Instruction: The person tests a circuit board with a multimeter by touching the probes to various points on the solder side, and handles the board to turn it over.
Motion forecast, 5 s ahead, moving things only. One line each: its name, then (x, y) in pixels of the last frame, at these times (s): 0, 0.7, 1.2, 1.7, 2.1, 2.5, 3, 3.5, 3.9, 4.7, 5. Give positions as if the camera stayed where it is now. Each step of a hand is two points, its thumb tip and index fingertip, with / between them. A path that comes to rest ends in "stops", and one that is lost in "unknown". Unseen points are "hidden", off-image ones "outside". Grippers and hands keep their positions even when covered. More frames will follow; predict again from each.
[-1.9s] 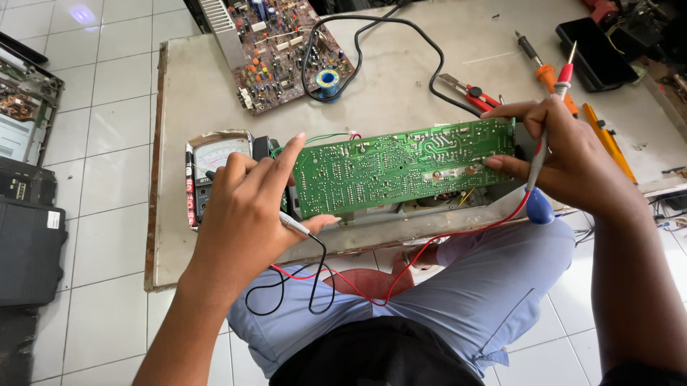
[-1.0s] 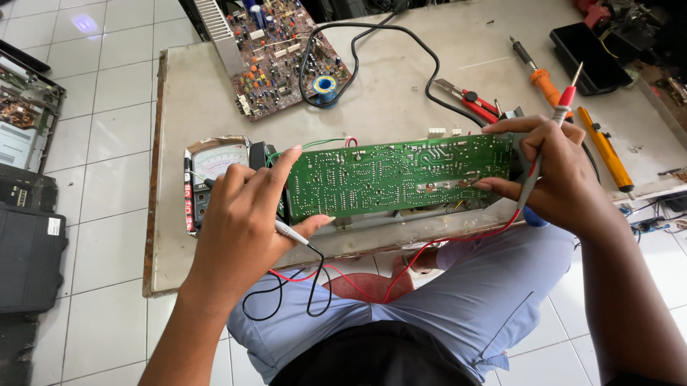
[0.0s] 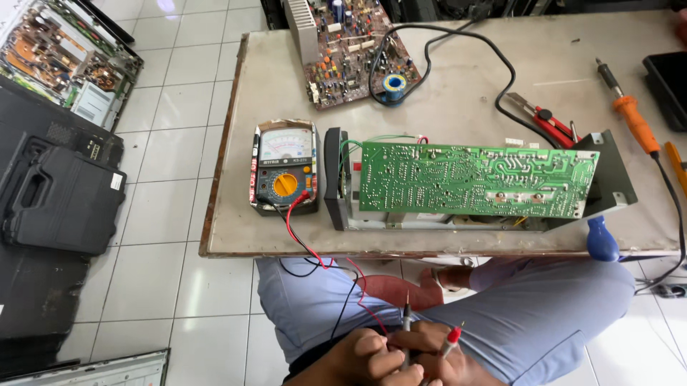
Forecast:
analog multimeter: (286, 166) (281, 168) (286, 163) (283, 164) (283, 189) stops
gray test probe with red tip and red lead: (442, 356) (487, 311) (484, 298) (480, 296) (471, 297) (472, 297) (467, 296) (471, 289) (467, 290) (476, 286) (490, 280)
gray test probe with black lead: (406, 335) (468, 306) (465, 300) (462, 300) (455, 301) (457, 300) (453, 302) (455, 294) (452, 298) (458, 277) (467, 273)
right hand: (416, 360)/(407, 349) (456, 303)/(474, 314) (453, 293)/(471, 303) (451, 286)/(468, 298) (445, 289)/(458, 302) (445, 287)/(457, 299) (438, 287)/(453, 302) (443, 286)/(455, 300) (442, 286)/(451, 291) (454, 277)/(465, 293) (461, 257)/(469, 275)

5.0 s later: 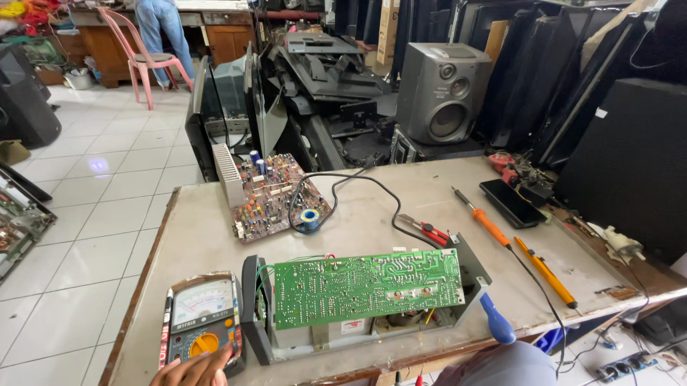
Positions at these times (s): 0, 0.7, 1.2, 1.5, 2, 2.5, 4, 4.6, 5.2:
gray test probe with red tip and red lead: (419, 382) outside outside outside outside outside (490, 313) (486, 321) (460, 327)
gray test probe with black lead: (397, 380) outside outside outside outside outside outside outside outside
left hand: (219, 364)/(230, 341) (224, 366)/(239, 344) outside outside outside outside/(276, 372) (147, 350)/(148, 346) (150, 361)/(128, 357) (227, 358)/(226, 344)
right hand: (388, 363)/(400, 382) outside outside outside outside outside (485, 302)/(487, 292) (491, 315)/(489, 301) (453, 310)/(471, 292)

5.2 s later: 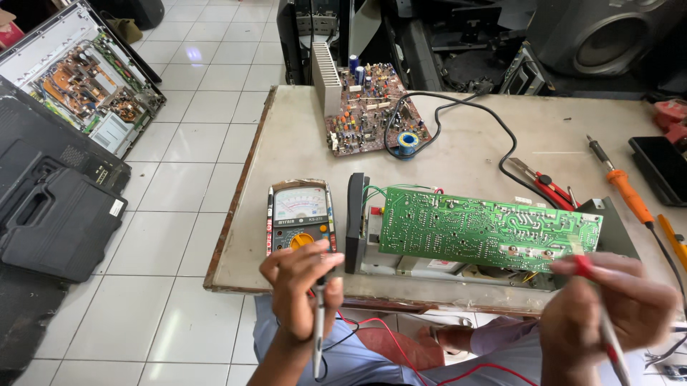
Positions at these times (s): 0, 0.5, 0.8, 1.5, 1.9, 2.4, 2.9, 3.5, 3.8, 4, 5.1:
gray test probe with red tip and red lead: (603, 322) (503, 260) (489, 258) (478, 252) (476, 252) (483, 248) (479, 245) (474, 244) (477, 245) (476, 248) (475, 263)
gray test probe with black lead: (319, 327) (355, 293) (362, 290) (362, 292) (361, 291) (362, 291) (364, 294) (363, 293) (365, 292) (366, 295) (359, 297)
left hand: (328, 275)/(326, 261) (393, 249)/(379, 238) (397, 244)/(383, 234) (394, 242)/(381, 234) (395, 242)/(380, 235) (392, 241)/(380, 235) (393, 242)/(381, 236) (396, 245)/(382, 233) (398, 241)/(384, 230) (399, 244)/(384, 232) (392, 250)/(379, 237)
right hand: (607, 302)/(630, 285) (462, 224)/(472, 228) (444, 221)/(454, 226) (431, 218)/(438, 223) (430, 219)/(438, 223) (433, 217)/(443, 222) (429, 217)/(436, 220) (426, 217)/(438, 219) (427, 215)/(441, 217) (427, 217)/(440, 219) (427, 224)/(438, 226)

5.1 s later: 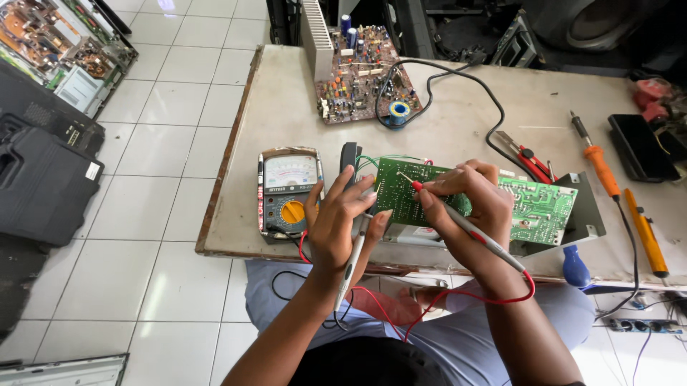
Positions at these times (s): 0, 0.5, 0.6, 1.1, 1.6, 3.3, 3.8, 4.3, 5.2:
gray test probe with black lead: (354, 255) (351, 265) (351, 266) (348, 269) (346, 272) hidden hidden (347, 332) (359, 293)
left hand: (387, 212)/(375, 199) (386, 221)/(374, 208) (386, 221)/(374, 208) (381, 224)/(371, 212) (376, 225)/(370, 216) outside/(292, 377) unknown
right hand: (421, 188)/(431, 190) (409, 195)/(422, 198) (408, 196)/(422, 197) (407, 196)/(421, 199) (406, 196)/(419, 198) (405, 195)/(419, 203) stops

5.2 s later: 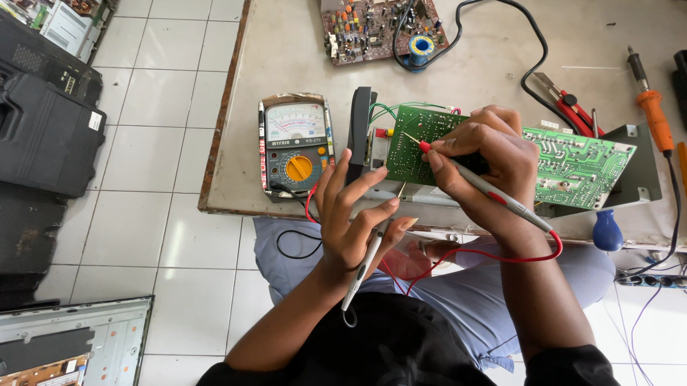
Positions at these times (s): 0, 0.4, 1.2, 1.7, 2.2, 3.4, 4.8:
gray test probe with red tip and red lead: (482, 186) (482, 186) (482, 186) (512, 185) (484, 289) (435, 280) (428, 282)
gray test probe with black lead: (368, 257) (367, 255) (367, 256) (367, 282) (378, 319) (356, 289) (356, 289)
left hand: (409, 223)/(392, 211) (405, 214)/(389, 209) (405, 213)/(389, 207) (394, 235)/(395, 232) (421, 298)/(416, 299) (381, 276)/(382, 272) (382, 275)/(383, 271)
right hand: (426, 150)/(440, 159) (427, 149)/(444, 161) (426, 150)/(441, 160) (457, 147)/(471, 154) (482, 260)/(470, 264) (417, 256)/(417, 255) (408, 256)/(411, 250)

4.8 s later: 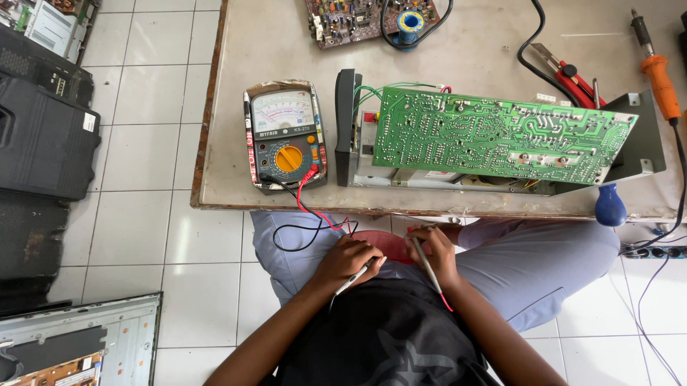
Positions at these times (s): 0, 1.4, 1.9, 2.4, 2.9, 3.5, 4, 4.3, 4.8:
gray test probe with red tip and red lead: (427, 266) (491, 214) (484, 205) stops
right hand: (406, 240)/(409, 235) (432, 181)/(444, 178) (420, 173)/(432, 178) (418, 175)/(430, 180) stops

